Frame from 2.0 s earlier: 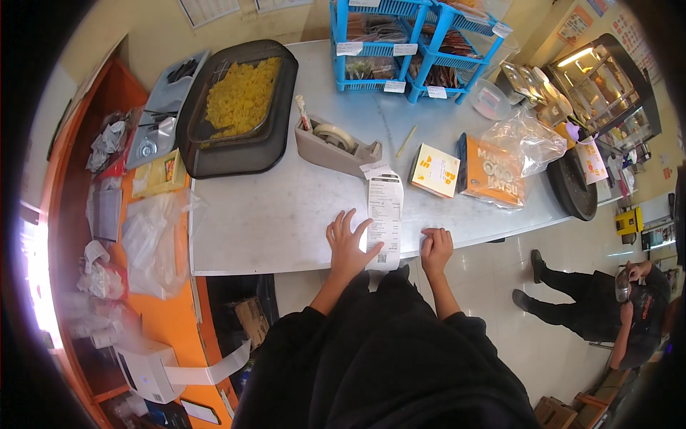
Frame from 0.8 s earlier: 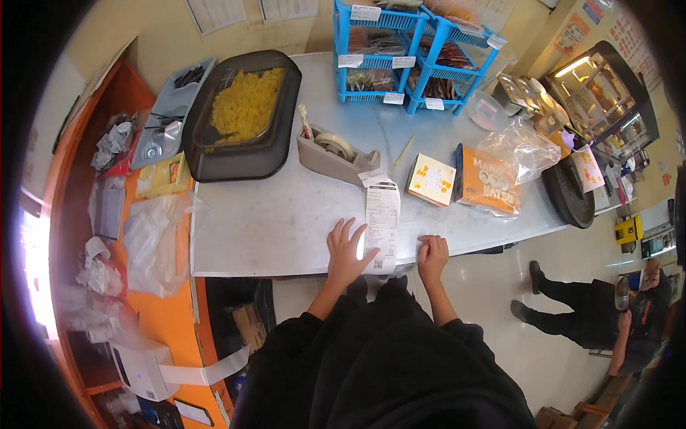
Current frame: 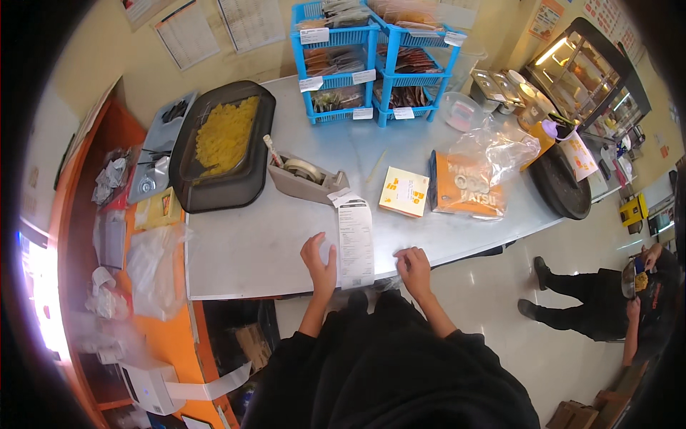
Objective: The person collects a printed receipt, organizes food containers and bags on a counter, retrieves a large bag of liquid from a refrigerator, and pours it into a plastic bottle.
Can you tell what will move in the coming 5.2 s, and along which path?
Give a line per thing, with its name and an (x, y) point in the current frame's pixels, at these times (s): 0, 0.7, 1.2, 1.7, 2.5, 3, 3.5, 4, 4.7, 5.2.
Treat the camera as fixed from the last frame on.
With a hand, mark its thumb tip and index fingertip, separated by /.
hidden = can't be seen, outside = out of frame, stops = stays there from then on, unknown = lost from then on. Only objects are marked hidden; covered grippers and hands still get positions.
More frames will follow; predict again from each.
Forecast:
orange squeeze bottle: (537, 143) (537, 143) (549, 183) (509, 255) (496, 402) outside outside hidden hidden hidden
purple nozzle cap: (549, 128) (549, 128) (571, 177) (537, 235) (528, 395) outside outside hidden hidden hidden
left hand: (332, 248)/(323, 236) (410, 246)/(406, 230) (484, 241)/(480, 197) (494, 301)/(494, 239) (477, 384)/(512, 361) outside outside outside unknown
right hand: (402, 259)/(400, 256) (529, 152)/(554, 158) (543, 195)/(557, 171) (561, 246)/(514, 219) (543, 427)/(549, 403) outside unknown

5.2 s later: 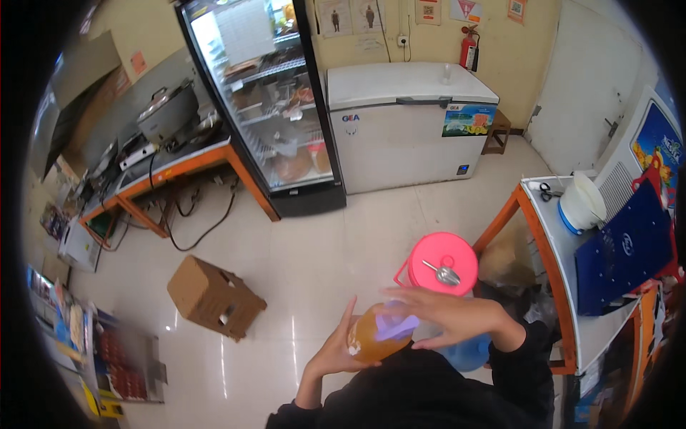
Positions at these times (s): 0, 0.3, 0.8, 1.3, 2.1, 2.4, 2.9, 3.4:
orange squeeze bottle: (373, 335) (335, 221) (334, 116) (356, 78) stops
purple nozzle cap: (396, 320) (350, 179) (374, 80) (405, 97) (397, 90) stops
clear plastic cup: (446, 74) (446, 74) (446, 74) (446, 74) (448, 78) (453, 84) (559, 204) (567, 224)
left hand: (381, 363)/(353, 297) (349, 253)/(316, 200) (343, 135)/(326, 117) (364, 86)/(343, 78) (362, 106)/(341, 92) (379, 118)/(359, 101) (399, 117)/(386, 99) (327, 132)/(313, 117)
right hand: (415, 347)/(383, 310) (359, 209)/(345, 187) (373, 97)/(379, 81) (403, 106)/(409, 97) (439, 86)/(457, 80) (443, 89)/(460, 87) (551, 199)/(562, 216) (556, 232)/(569, 241)

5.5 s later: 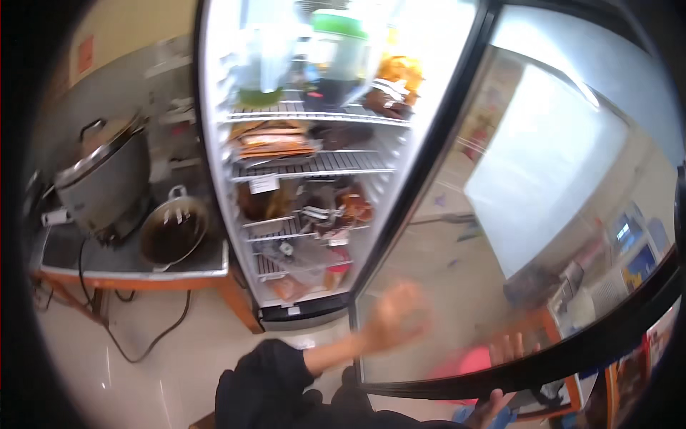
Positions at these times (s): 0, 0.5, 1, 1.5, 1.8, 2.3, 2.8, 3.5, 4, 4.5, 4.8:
glass refrigerator door: (514, 220) (552, 189) (547, 191) (530, 231) (467, 195) (335, 136) (322, 148) (445, 178) stops
plastic bag of brown sauce: (393, 86) (398, 83) (412, 64) (160, 238) (106, 390) hidden (123, 382) (457, 310) (546, 261) (557, 247) (555, 259)
left hand: (427, 320)/(426, 308) (407, 98)/(394, 76) (409, 57)/(406, 55) (119, 260)/(125, 236) (88, 373)/(80, 351) unknown
right hand: (498, 390)/(530, 343) (525, 338)/(549, 324) (517, 335)/(544, 320) (438, 375)/(487, 348) (334, 374)/(379, 356) (222, 253)/(213, 229) (209, 213)/(215, 182) (489, 310)/(479, 308) (549, 269)/(550, 267) (543, 271)/(555, 277) (523, 274)/(532, 278)

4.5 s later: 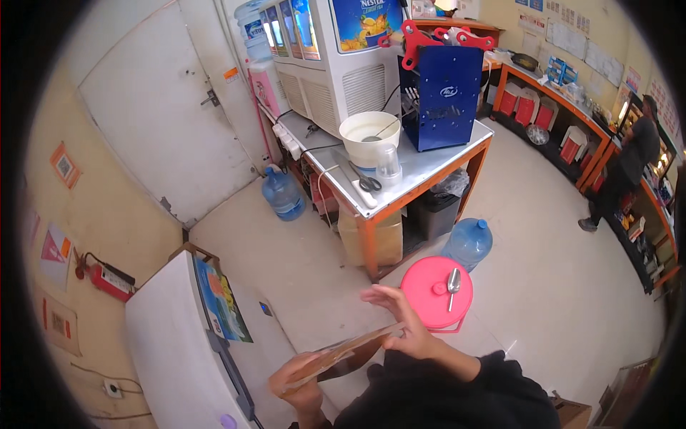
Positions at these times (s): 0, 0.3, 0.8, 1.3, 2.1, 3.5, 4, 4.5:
plastic bag of brown sauce: (345, 356) (330, 296) (245, 268) outside outside outside outside outside
left hand: (314, 361)/(308, 356) (302, 282)/(301, 281) (224, 303)/(221, 298) outside outside outside outside outside
right hand: (377, 345)/(376, 289) (343, 332)/(332, 285) (260, 282)/(250, 258) outside/(179, 405) outside/(168, 411) outside outside outside

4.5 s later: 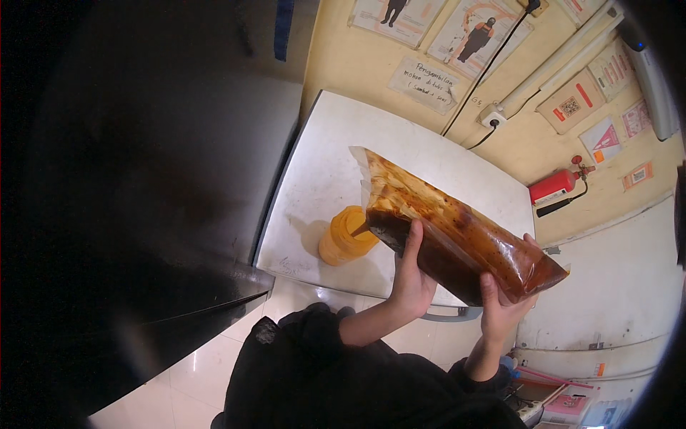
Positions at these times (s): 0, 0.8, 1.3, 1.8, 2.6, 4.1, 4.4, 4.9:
plastic bag of brown sauce: (456, 233) (454, 236) (453, 235) (441, 235) (431, 230) (410, 195) (409, 180) (399, 188)
left hand: (403, 222)/(429, 214) (399, 225)/(426, 216) (401, 225)/(426, 215) (389, 223)/(421, 213) (394, 242)/(420, 242) (310, 206)/(323, 201) (299, 217)/(313, 217) (298, 237)/(289, 223)
right hand: (479, 273)/(526, 240) (481, 273)/(527, 237) (479, 271)/(523, 236) (470, 264)/(512, 229) (463, 252)/(493, 219) (503, 163)/(490, 163) (497, 142)/(488, 139) (479, 143)/(472, 136)

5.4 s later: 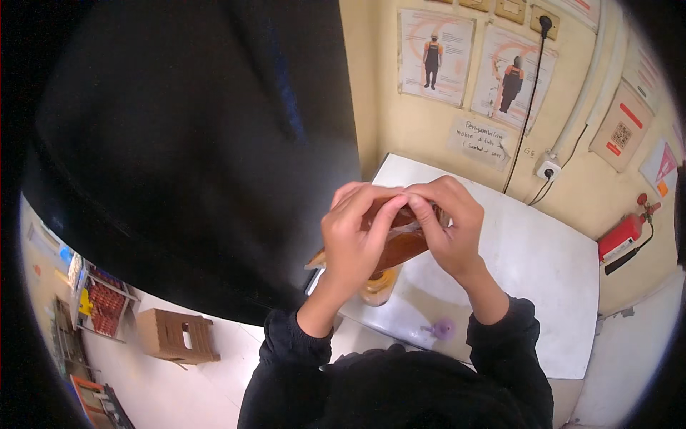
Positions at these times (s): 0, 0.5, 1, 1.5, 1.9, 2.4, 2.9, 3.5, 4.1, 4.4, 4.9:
plastic bag of brown sauce: (391, 236) (400, 238) (398, 234) (396, 243) (397, 242) (382, 246) (382, 245) (384, 248) (374, 246) (371, 247) (384, 249)
left hand: (402, 201)/(398, 193) (396, 203)/(393, 205) (392, 198)/(388, 183) (407, 217)/(392, 215) (401, 218)/(388, 213) (420, 228)/(414, 210) (413, 223)/(420, 215) (417, 230)/(425, 220) (420, 227)/(430, 220) (414, 228)/(425, 219) (419, 230)/(423, 221)
right hand: (410, 199)/(409, 192) (406, 221)/(432, 214) (415, 216)/(427, 210) (420, 219)/(432, 214) (433, 224)/(442, 218) (422, 213)/(419, 205) (406, 221)/(400, 214) (398, 229)/(396, 218) (369, 256)/(374, 253) (366, 264)/(369, 257) (416, 240)/(416, 222)

